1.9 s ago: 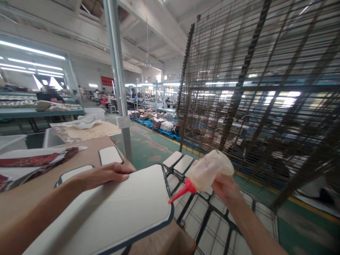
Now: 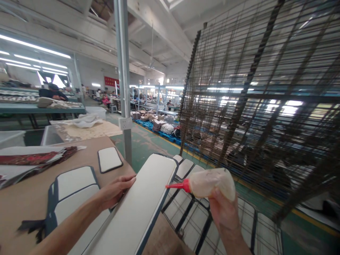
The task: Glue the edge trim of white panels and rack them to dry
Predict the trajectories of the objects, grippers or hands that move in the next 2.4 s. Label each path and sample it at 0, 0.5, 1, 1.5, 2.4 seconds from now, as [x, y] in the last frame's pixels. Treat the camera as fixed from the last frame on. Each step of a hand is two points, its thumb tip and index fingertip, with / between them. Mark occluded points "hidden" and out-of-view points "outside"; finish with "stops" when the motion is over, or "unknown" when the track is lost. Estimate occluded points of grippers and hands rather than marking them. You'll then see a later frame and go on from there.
glue squeeze bottle with red nozzle: [209, 183] [202, 188] [202, 193] [204, 202] [216, 184]
long white panel with navy trim: [137, 209] [135, 209] [135, 208] [140, 201] [139, 195]
left hand: [141, 182]/[144, 180] [141, 177]/[144, 176] [144, 170]/[146, 171] [146, 164]/[147, 164] [144, 161]/[144, 159]
right hand: [214, 185]/[217, 172] [208, 189]/[209, 175] [209, 194]/[209, 179] [210, 205]/[208, 183] [223, 183]/[223, 168]

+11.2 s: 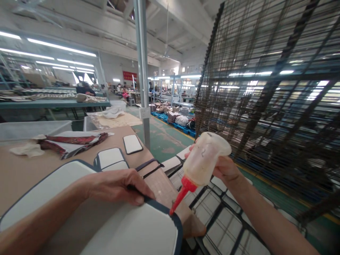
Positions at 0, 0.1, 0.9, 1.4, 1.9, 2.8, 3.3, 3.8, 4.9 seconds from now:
glue squeeze bottle with red nozzle: [203, 160] [205, 160] [206, 157] [204, 162] [205, 167] [208, 167] [208, 168] [204, 161] [198, 156]
long white panel with navy trim: [104, 227] [103, 225] [100, 203] [96, 205] [100, 208] [107, 201] [121, 188] [135, 183] [133, 186]
left hand: [147, 204]/[158, 211] [146, 203]/[157, 209] [139, 178]/[147, 181] [136, 173]/[144, 175] [136, 169]/[140, 173] [134, 164]/[138, 163] [132, 159]/[138, 157] [132, 161]/[138, 157] [134, 159]/[136, 156]
right hand: [211, 158]/[198, 144] [211, 158]/[200, 143] [209, 161]/[210, 141] [207, 163]/[207, 146] [210, 168]/[203, 149] [210, 169]/[208, 148] [213, 170]/[217, 157] [208, 162]/[212, 154] [201, 155]/[205, 144]

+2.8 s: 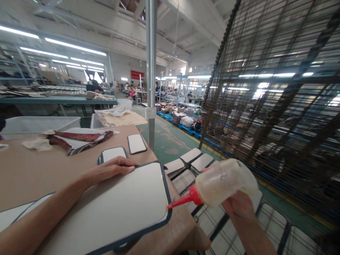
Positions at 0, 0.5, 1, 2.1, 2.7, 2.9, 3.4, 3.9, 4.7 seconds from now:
glue squeeze bottle with red nozzle: [223, 183] [221, 182] [216, 173] [210, 166] [202, 174] [200, 176] [200, 180] [203, 183] [203, 188]
long white panel with navy trim: [106, 211] [123, 195] [138, 189] [135, 193] [134, 197] [132, 199] [131, 198] [136, 191] [138, 177]
left hand: [137, 170]/[142, 169] [136, 163]/[142, 161] [135, 164]/[141, 160] [138, 163]/[140, 159] [139, 163]/[140, 161] [138, 162]/[140, 160] [139, 156]/[141, 154] [141, 150]/[143, 148] [135, 141]/[138, 144]
right hand: [227, 187]/[223, 159] [228, 186]/[231, 169] [221, 175]/[225, 165] [213, 167]/[217, 154] [208, 175]/[210, 163] [205, 177]/[207, 164] [204, 182]/[206, 165] [207, 187]/[210, 163] [209, 191]/[208, 165]

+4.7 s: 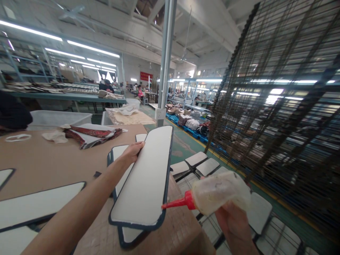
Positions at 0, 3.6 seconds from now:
glue squeeze bottle with red nozzle: [218, 193] [211, 204]
long white panel with navy trim: [127, 202] [169, 172]
left hand: [147, 140]/[149, 143] [171, 158]/[172, 159]
right hand: [226, 196]/[221, 170] [223, 203]/[209, 195]

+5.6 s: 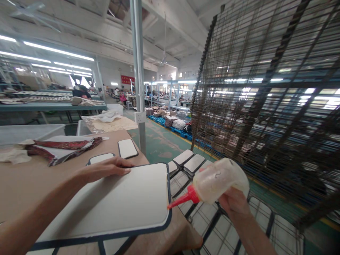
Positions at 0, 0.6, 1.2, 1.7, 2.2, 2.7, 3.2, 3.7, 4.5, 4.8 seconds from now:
glue squeeze bottle with red nozzle: [217, 181] [217, 182] [212, 177] [205, 173] [199, 175] [196, 176] [191, 182] [189, 190] [181, 204] [194, 172]
long white panel with navy trim: [114, 202] [111, 199] [128, 194] [137, 195] [137, 196] [133, 199] [129, 202] [129, 201] [132, 185] [134, 187]
left hand: [133, 171]/[140, 174] [129, 170]/[137, 170] [133, 173]/[139, 173] [137, 176]/[142, 178] [140, 173]/[141, 177] [141, 173]/[140, 177] [140, 169]/[139, 174] [137, 166]/[137, 170] [134, 157]/[134, 159] [135, 159]/[135, 160]
right hand: [221, 183]/[216, 158] [223, 186]/[219, 161] [217, 179]/[220, 166] [209, 174]/[212, 164] [205, 176]/[208, 164] [201, 176]/[204, 166] [196, 182]/[198, 171] [193, 190]/[196, 175] [189, 207]/[190, 187] [197, 172]/[201, 159]

